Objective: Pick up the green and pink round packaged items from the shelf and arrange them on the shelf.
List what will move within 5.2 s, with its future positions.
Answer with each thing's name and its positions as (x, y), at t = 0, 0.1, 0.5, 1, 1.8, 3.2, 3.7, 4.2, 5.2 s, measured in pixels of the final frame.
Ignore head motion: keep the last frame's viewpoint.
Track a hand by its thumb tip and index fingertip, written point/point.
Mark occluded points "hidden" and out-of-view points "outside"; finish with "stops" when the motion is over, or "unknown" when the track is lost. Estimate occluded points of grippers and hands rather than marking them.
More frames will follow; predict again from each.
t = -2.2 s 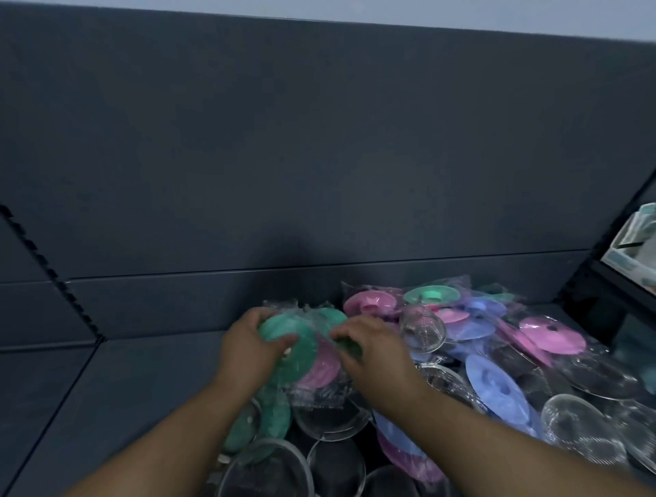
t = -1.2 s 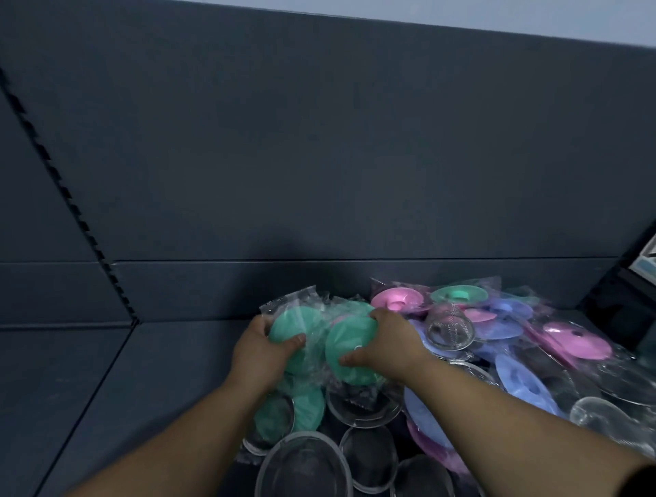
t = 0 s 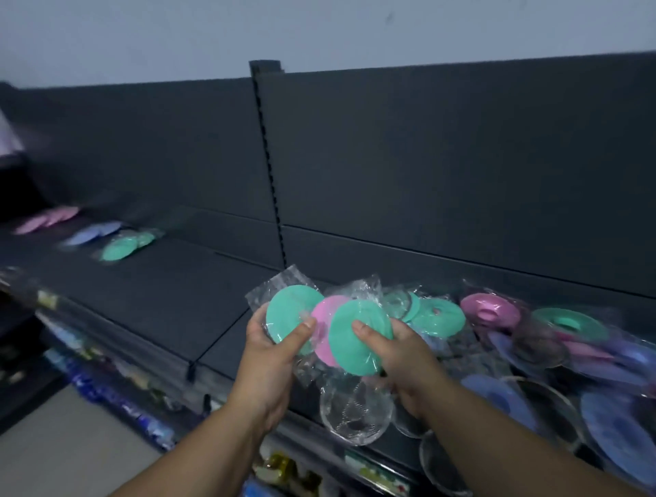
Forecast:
green round packaged drain cover: (295, 318) (257, 321) outside outside outside (57, 238) (49, 254) (86, 276) (75, 269)
green round packaged drain cover: (360, 336) (326, 339) (98, 372) outside (99, 264) hidden hidden (113, 257) (113, 257)
pink round packaged drain cover: (328, 330) (287, 336) outside outside (5, 246) (26, 221) (17, 220) (26, 222) (3, 221)
left hand: (318, 322)/(289, 299) (281, 339)/(248, 304) outside outside outside (41, 241)/(55, 217) (43, 230)/(50, 228) (48, 230)/(51, 230) (25, 233)/(30, 232)
right hand: (350, 324)/(358, 319) (312, 326)/(323, 325) (38, 367)/(71, 369) outside (89, 252)/(95, 253) (47, 231)/(56, 232) (47, 234)/(56, 239) (76, 272)/(86, 266) (37, 235)/(57, 230)

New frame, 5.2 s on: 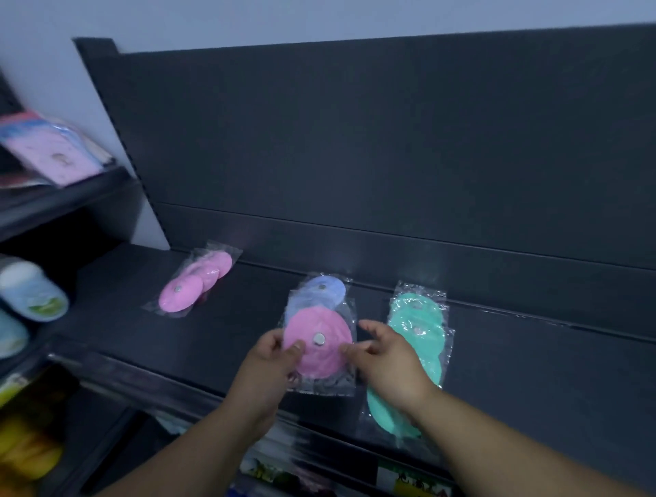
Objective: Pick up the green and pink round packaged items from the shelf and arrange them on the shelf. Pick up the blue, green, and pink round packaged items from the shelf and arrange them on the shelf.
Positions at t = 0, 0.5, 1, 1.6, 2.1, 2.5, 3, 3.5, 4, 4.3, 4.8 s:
pink round packaged drain cover: (318, 341) (196, 316) (122, 299) (123, 289) (140, 318) hidden hidden hidden hidden hidden hidden
left hand: (301, 341)/(304, 337) (156, 337)/(146, 312) (133, 314)/(134, 291) (159, 304)/(162, 275) (369, 468)/(377, 388) outside outside unknown
right hand: (339, 347)/(351, 326) (241, 318)/(247, 310) (165, 319)/(181, 304) (180, 308)/(206, 286) outside/(481, 494) unknown

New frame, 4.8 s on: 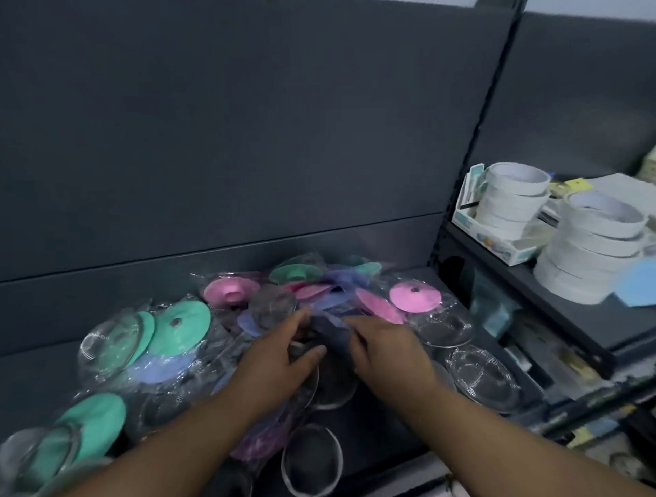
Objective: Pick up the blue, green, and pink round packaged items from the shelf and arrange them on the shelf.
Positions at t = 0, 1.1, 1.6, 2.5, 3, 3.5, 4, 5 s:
blue round packaged drain cover: (330, 328) (254, 268) (196, 263) (161, 294) (163, 292) (114, 354) outside hidden
blue round packaged drain cover: hidden (296, 287) (245, 273) (210, 299) (213, 298) (179, 335) outside hidden
pink round packaged drain cover: (378, 305) (377, 300) (325, 243) (299, 292) (297, 269) (280, 296) outside hidden
green round packaged drain cover: (295, 273) (295, 273) (295, 273) (295, 273) (286, 270) (270, 265) outside hidden
left hand: (324, 348)/(316, 302) (275, 285)/(259, 279) (220, 271)/(200, 272) (186, 301)/(171, 302) (191, 299)/(174, 301) (149, 351)/(131, 356) outside unknown
right hand: (349, 329)/(342, 331) (370, 293)/(377, 304) (343, 243)/(336, 241) (293, 293)/(286, 284) (296, 277)/(291, 265) (281, 305)/(276, 295) outside unknown

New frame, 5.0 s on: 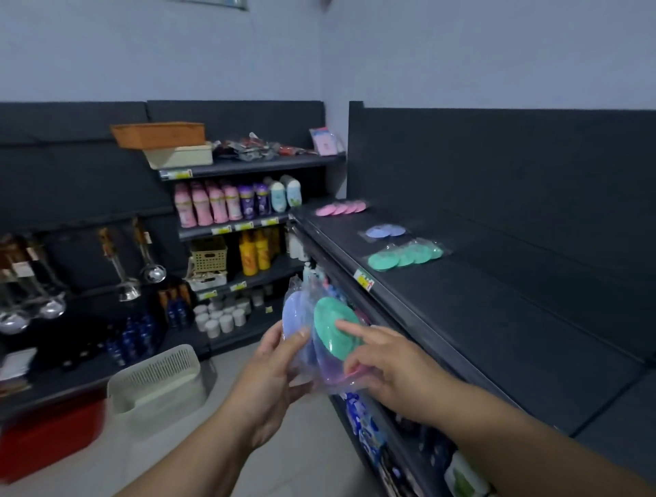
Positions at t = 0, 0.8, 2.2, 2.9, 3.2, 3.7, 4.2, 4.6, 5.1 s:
blue round packaged drain cover: (296, 320) (301, 234) (282, 185) (291, 184) (299, 184) (324, 191) (350, 201) (359, 209) (358, 210)
blue round packaged drain cover: (311, 338) (321, 250) (298, 193) (300, 193) (304, 194) (324, 203) (358, 210) (371, 219) (371, 220)
pink round packaged drain cover: (343, 367) (345, 247) (318, 213) stops
green round packaged drain cover: (337, 326) (328, 234) (300, 183) (307, 186) (314, 188) (341, 200) (382, 244) (371, 260) (375, 259)
left hand: (315, 330)/(317, 317) (316, 244)/(315, 237) (292, 187)/(294, 188) (296, 188)/(300, 186) (303, 190)/(306, 186) (324, 199)/(329, 194) (352, 209)/(358, 204) (363, 217)/(369, 214) (363, 217)/(369, 214)
right hand: (349, 375)/(342, 367) (342, 240)/(343, 233) (321, 205)/(320, 206) (309, 208)/(322, 202) (320, 187)/(323, 190) (339, 202)/(337, 205) (379, 238)/(382, 241) (376, 257)/(377, 259) (382, 256)/(382, 254)

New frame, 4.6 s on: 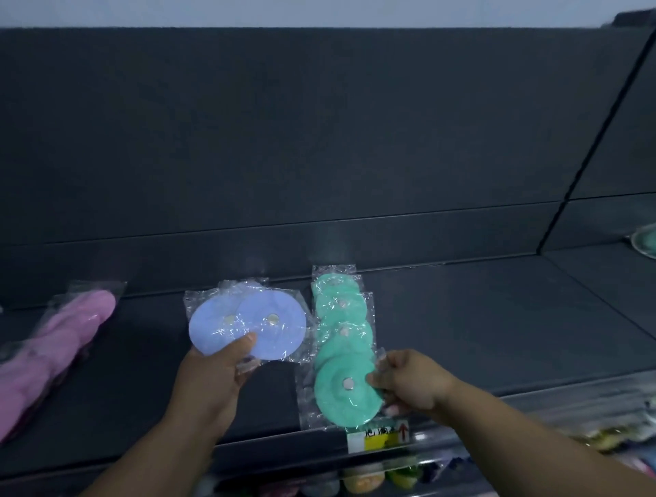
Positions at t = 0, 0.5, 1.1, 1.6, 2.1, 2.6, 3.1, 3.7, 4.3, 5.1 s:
blue round packaged drain cover: (217, 326) (210, 329) (224, 323) (214, 319) (205, 325) (212, 326) (194, 327) (179, 354) (99, 357) (160, 373)
blue round packaged drain cover: (273, 324) (265, 325) (277, 320) (268, 316) (260, 321) (266, 321) (249, 324) (236, 368) (224, 370) (225, 357)
green round packaged drain cover: (348, 389) (359, 383) (350, 382) (386, 381) (364, 361) (364, 359) (341, 362) (347, 357) stops
left hand: (254, 334)/(247, 316) (250, 335)/(241, 316) (263, 330)/(253, 311) (253, 327)/(246, 310) (245, 330)/(235, 314) (252, 331)/(241, 314) (232, 334)/(225, 318) (202, 368)/(212, 349) (108, 354)/(113, 345) (148, 369)/(160, 366)
right hand: (366, 378)/(373, 381) (374, 368)/(376, 365) (328, 416)/(347, 334) (379, 393)/(354, 337) (357, 398)/(341, 319) (346, 380)/(361, 324) (320, 389)/(330, 332) (227, 388)/(247, 367) (218, 378)/(232, 352) (234, 358)/(236, 323)

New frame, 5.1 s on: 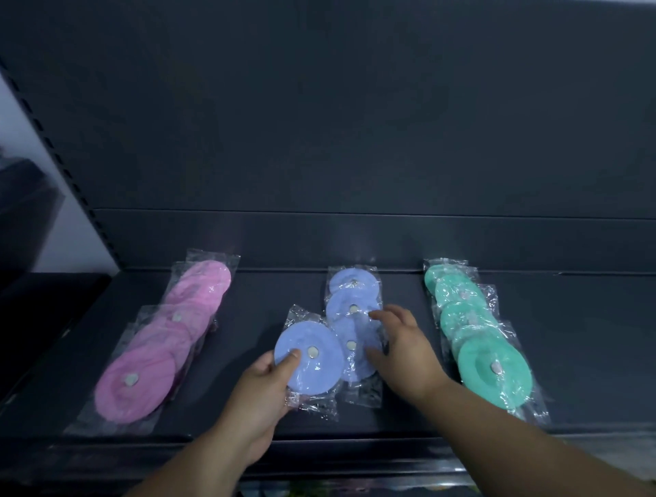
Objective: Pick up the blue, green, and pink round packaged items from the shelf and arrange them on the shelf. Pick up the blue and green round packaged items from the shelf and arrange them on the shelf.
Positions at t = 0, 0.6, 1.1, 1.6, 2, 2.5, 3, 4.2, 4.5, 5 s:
blue round packaged drain cover: (309, 357) (352, 372) (353, 372) (353, 372) hidden hidden hidden hidden hidden hidden
blue round packaged drain cover: (356, 346) (355, 333) (355, 333) (355, 333) hidden hidden hidden hidden hidden hidden
left hand: (300, 352)/(309, 350) (342, 368)/(326, 366) (365, 371)/(339, 323) outside outside outside outside outside outside outside
right hand: (371, 349)/(368, 313) (363, 373)/(377, 335) (412, 380)/(428, 337) outside outside outside outside outside outside outside

